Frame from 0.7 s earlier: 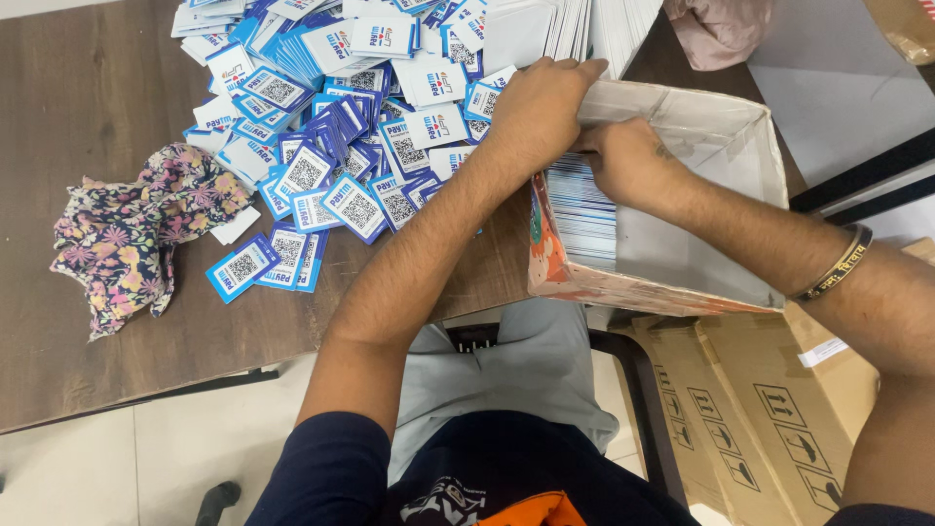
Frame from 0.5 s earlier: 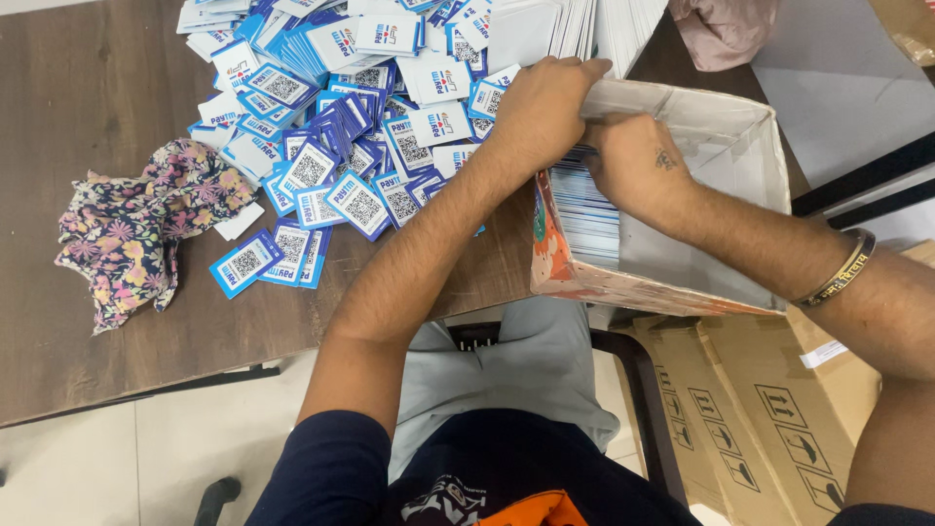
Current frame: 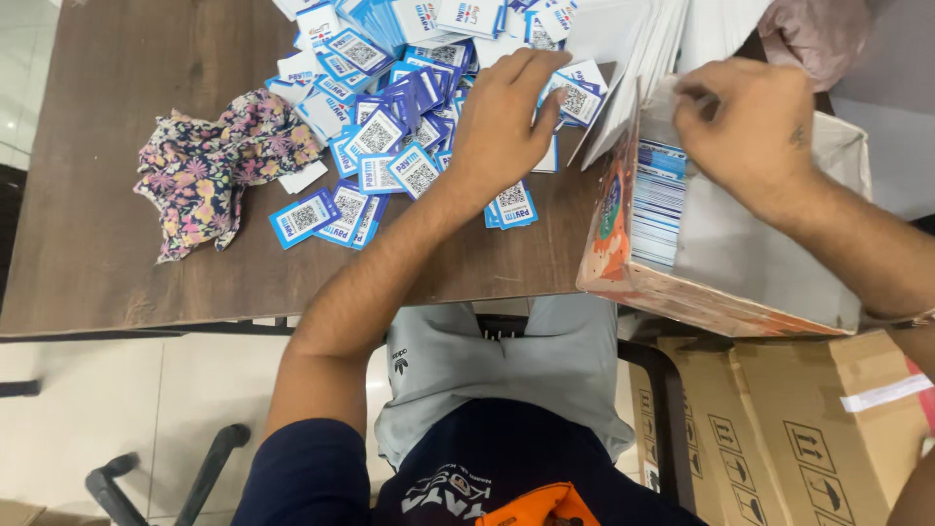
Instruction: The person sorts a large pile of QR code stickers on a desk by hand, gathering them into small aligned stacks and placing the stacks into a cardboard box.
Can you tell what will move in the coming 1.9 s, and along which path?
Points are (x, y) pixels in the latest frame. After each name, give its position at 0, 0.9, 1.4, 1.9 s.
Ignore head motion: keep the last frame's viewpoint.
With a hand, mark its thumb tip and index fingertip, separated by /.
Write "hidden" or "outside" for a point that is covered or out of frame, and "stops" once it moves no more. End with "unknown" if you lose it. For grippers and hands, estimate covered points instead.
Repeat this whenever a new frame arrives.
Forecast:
bunch of blue-purple QR code stickers: (415, 92) (404, 101) stops
left hand: (555, 92)/(561, 55) (350, 88)/(342, 66) (354, 87)/(348, 64) (347, 81)/(340, 62)
right hand: (690, 102)/(684, 91) (413, 119)/(428, 60) (408, 130)/(408, 72) (411, 133)/(410, 88)

